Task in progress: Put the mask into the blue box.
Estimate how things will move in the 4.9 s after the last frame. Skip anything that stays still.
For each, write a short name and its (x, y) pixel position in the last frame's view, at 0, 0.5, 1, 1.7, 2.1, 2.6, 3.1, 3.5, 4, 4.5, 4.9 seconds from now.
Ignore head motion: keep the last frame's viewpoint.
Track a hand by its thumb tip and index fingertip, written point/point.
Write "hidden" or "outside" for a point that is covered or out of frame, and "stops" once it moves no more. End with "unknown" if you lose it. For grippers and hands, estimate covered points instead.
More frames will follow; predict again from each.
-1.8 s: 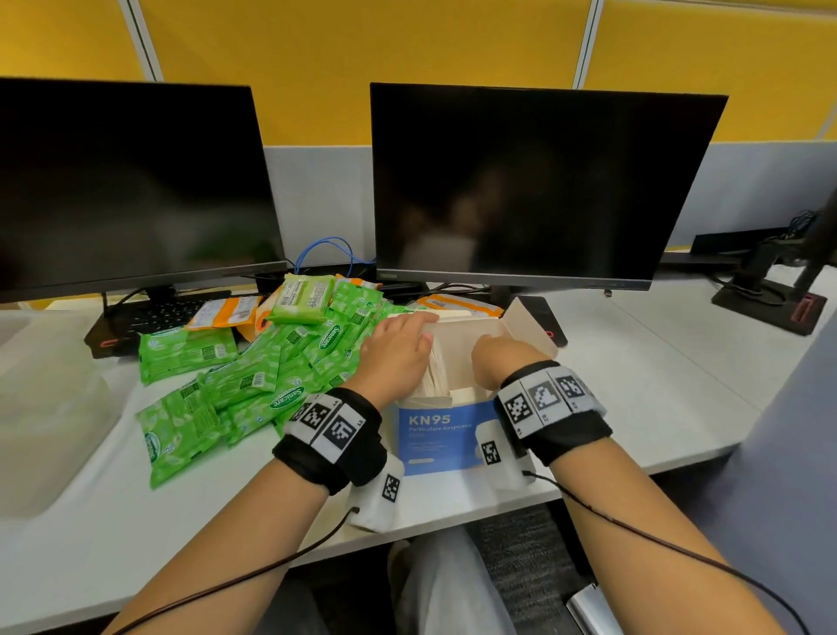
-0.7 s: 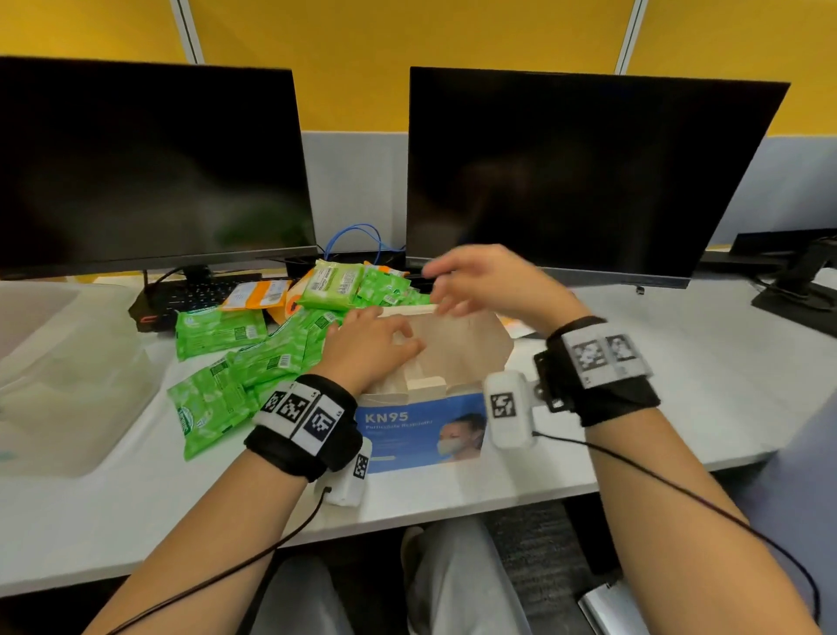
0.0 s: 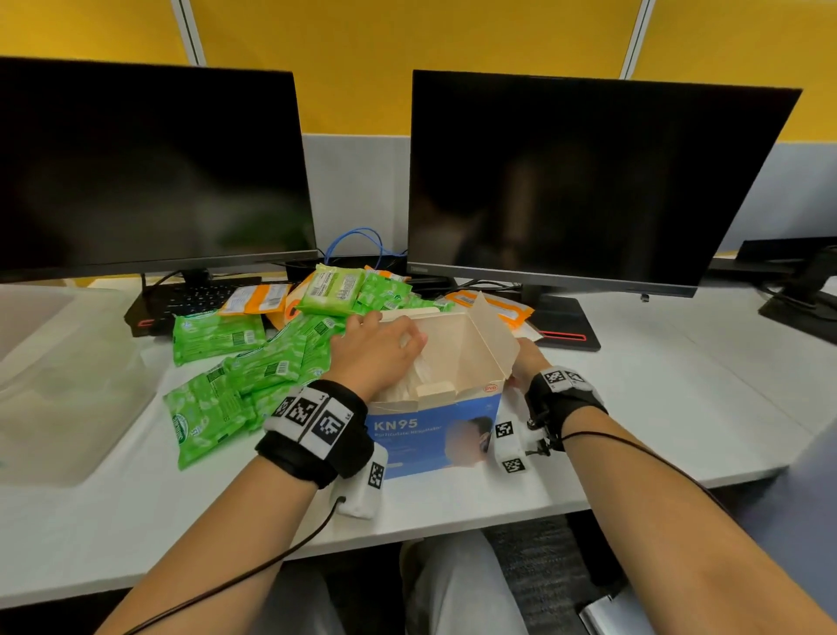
white mask in clear wrapper: (526, 333) (498, 269) (476, 319) (460, 346) hidden hidden hidden hidden hidden hidden hidden
white mask in clear wrapper: hidden hidden hidden hidden hidden (521, 334) (525, 330) (532, 316) (493, 228) (456, 328) (442, 347)
right hand: (491, 354)/(490, 355) (538, 261)/(538, 262) (478, 263)/(474, 258) (448, 327)/(445, 305) (436, 358)/(436, 350) (512, 254)/(503, 252) (500, 334)/(500, 337) (526, 309)/(528, 321) (545, 214)/(545, 196) (465, 340)/(462, 308) (458, 338)/(454, 331)

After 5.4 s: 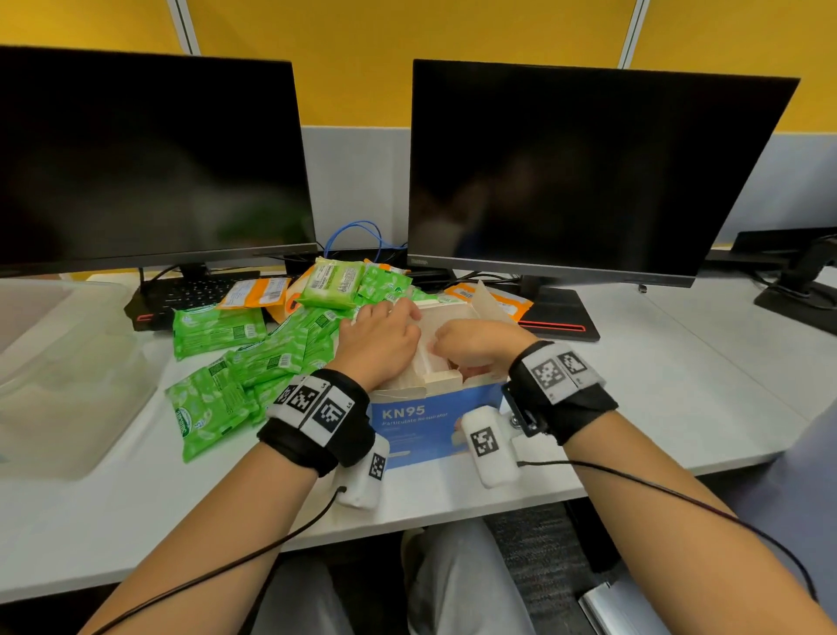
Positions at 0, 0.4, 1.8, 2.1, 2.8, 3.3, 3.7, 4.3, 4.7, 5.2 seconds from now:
white mask in clear wrapper: hidden hidden hidden hidden (561, 338) (497, 269) (479, 304) (472, 320) (455, 338) hidden
left hand: (408, 321)/(418, 312) (395, 317)/(411, 308) (451, 330)/(440, 317) (450, 330)/(437, 318) (442, 324)/(437, 313) (429, 319)/(435, 313) (437, 324)/(431, 311) (439, 327)/(427, 309) (435, 318)/(430, 301) (460, 346)/(451, 328)
right hand: (429, 344)/(436, 357) (418, 328)/(435, 347) (484, 320)/(475, 314) (487, 316)/(476, 317) (574, 280)/(570, 275) (513, 211)/(509, 185) (483, 301)/(489, 261) (483, 311)/(479, 298) (465, 332)/(465, 315) (511, 261)/(495, 253)

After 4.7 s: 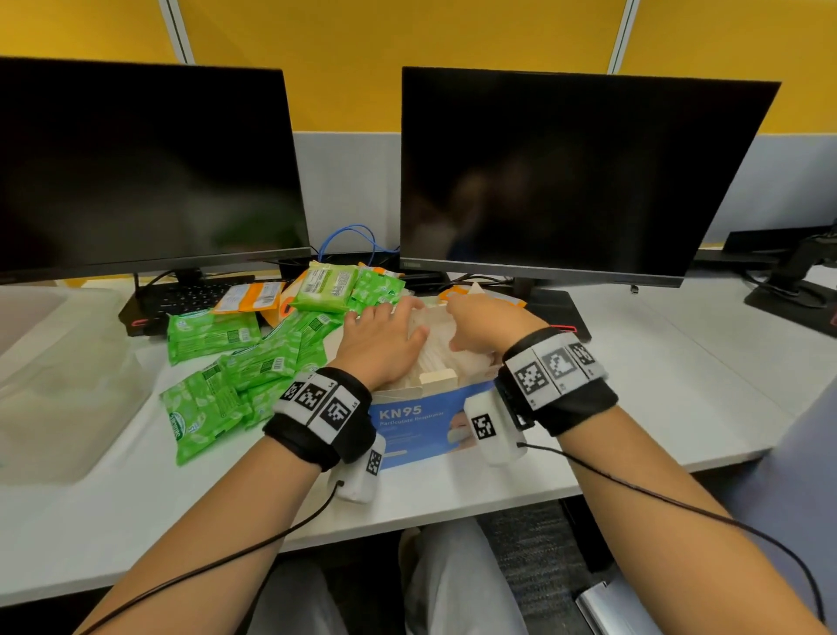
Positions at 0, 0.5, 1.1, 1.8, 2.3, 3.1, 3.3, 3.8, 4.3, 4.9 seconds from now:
blue KN95 mask box: (432, 394) (431, 394) (434, 395) (432, 393) (432, 393) (429, 395) (431, 393) (439, 394) (586, 367) (586, 367)
white mask in clear wrapper: hidden hidden hidden (506, 232) (479, 303) hidden hidden hidden hidden hidden
left hand: (424, 321)/(419, 304) (449, 348)/(441, 331) (447, 347)/(439, 333) (448, 345)/(438, 326) (447, 345)/(430, 308) (434, 329)/(425, 311) (408, 310)/(423, 305) (370, 324)/(353, 326) (363, 352)/(348, 322) (363, 319)/(328, 269)
right hand: (453, 334)/(454, 317) (498, 264)/(482, 257) (493, 339)/(489, 342) (527, 231)/(543, 182) (489, 265)/(486, 220) (443, 350)/(441, 344) (429, 309)/(422, 289) (406, 368)/(390, 350) (477, 329)/(470, 310) (384, 293)/(393, 295)

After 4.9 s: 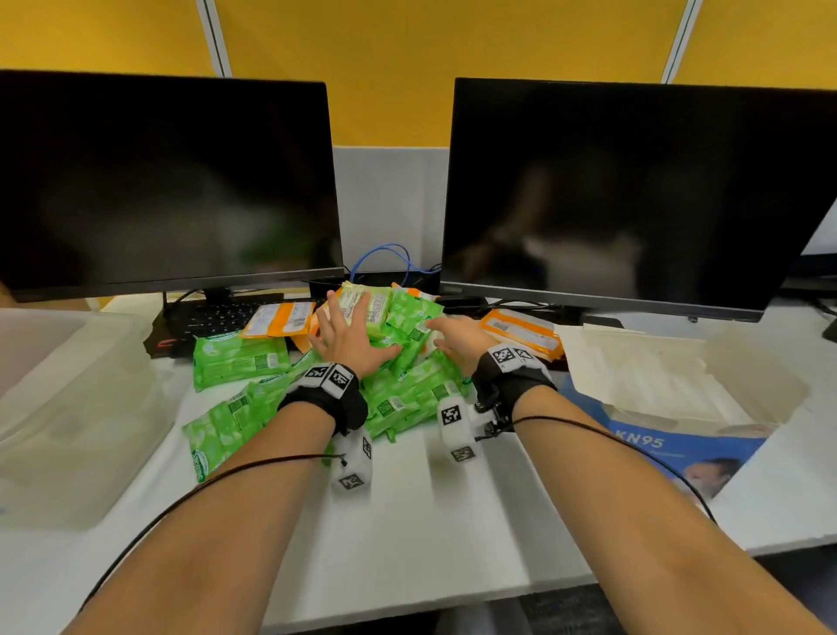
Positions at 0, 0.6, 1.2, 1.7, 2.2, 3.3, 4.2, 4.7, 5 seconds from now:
blue KN95 mask box: (674, 419) (674, 419) (674, 419) (674, 419) (674, 419) (674, 419) (642, 415) (597, 418) (567, 423)
white mask in clear wrapper: hidden hidden (429, 333) (392, 290) (459, 276) (418, 340) (659, 277) (594, 356) (561, 347)
light green wet wipe pack: (362, 306) (340, 289) (337, 295) (298, 285) (346, 297) hidden (401, 332) stops
green wet wipe pack: (411, 321) (371, 322) (395, 334) (384, 335) (391, 331) (342, 370) stops
orange and white wipe pack: (413, 293) (412, 312) (423, 316) (418, 319) (417, 319) (417, 319) hidden hidden hidden
orange Tender Love wipe pack: (314, 327) (314, 327) (314, 327) (314, 327) (308, 328) (331, 328) stops
left hand: (400, 348)/(364, 292) (386, 348)/(333, 294) (366, 340)/(330, 300) (331, 322)/(288, 306) (368, 342)/(344, 315) (383, 430)/(359, 375) (592, 335)/(577, 353) (536, 368)/(546, 350) (513, 359)/(484, 332)
right hand: (425, 322)/(433, 322) (387, 307)/(379, 308) (432, 301)/(427, 313) (410, 324)/(401, 316) (484, 265)/(484, 248) (460, 344)/(444, 340) (705, 209)/(715, 240) (615, 374)/(638, 306) (573, 351)/(579, 312)

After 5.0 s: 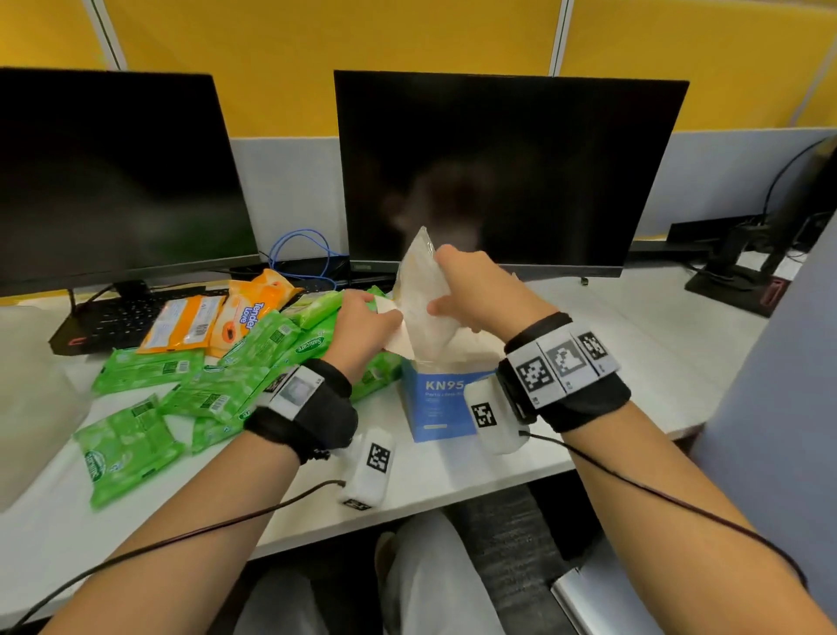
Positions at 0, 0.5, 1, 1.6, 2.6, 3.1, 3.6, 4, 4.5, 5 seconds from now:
white mask in clear wrapper: hidden hidden hidden hidden hidden (491, 307) (502, 267) (498, 319) hidden hidden
left hand: (397, 316)/(376, 297) (398, 290)/(418, 276) (450, 337)/(444, 313) (485, 338)/(473, 311) (473, 331)/(481, 324) (466, 328)/(472, 328) (469, 326)/(465, 330) (465, 327)/(466, 323) (456, 325)/(460, 319) (460, 324)/(460, 310)
right hand: (432, 300)/(439, 268) (405, 325)/(428, 347) (473, 323)/(456, 303) (500, 318)/(495, 308) (485, 348)/(497, 323) (503, 273)/(499, 261) (536, 206)/(531, 178) (497, 274)/(488, 250) (465, 337)/(466, 329) (493, 300)/(486, 290)

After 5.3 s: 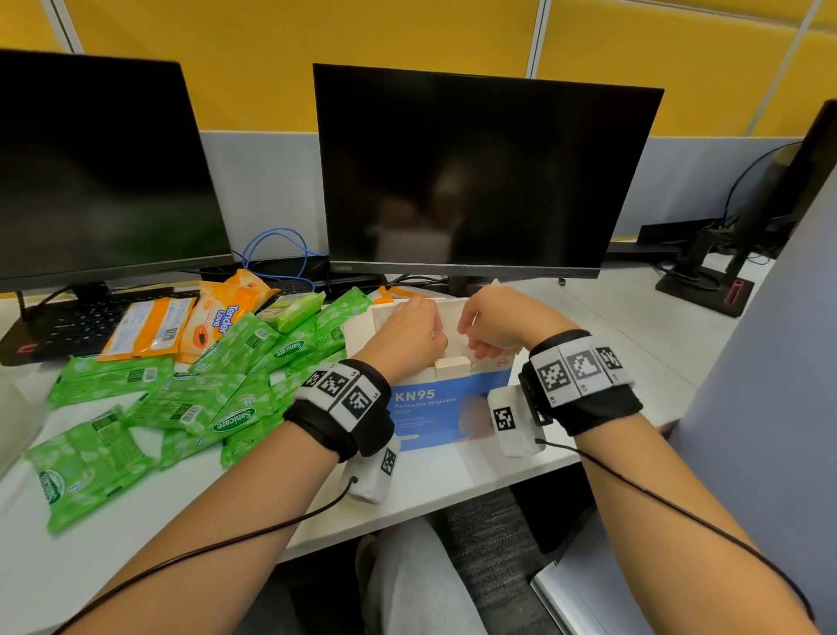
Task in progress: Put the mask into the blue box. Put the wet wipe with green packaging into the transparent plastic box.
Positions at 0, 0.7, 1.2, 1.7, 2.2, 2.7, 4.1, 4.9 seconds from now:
left hand: (440, 328)/(439, 323) (417, 320)/(434, 314) (392, 310)/(421, 295) (395, 311)/(402, 307) (395, 289)/(398, 286) (398, 315)/(405, 315) (430, 344)/(445, 332) (451, 334)/(468, 326)
right hand: (463, 329)/(459, 329) (445, 348)/(465, 345) (440, 340)/(449, 332) (440, 308)/(425, 302) (454, 326)/(446, 303) (467, 313)/(457, 310) (472, 373)/(468, 353) (510, 339)/(510, 317)

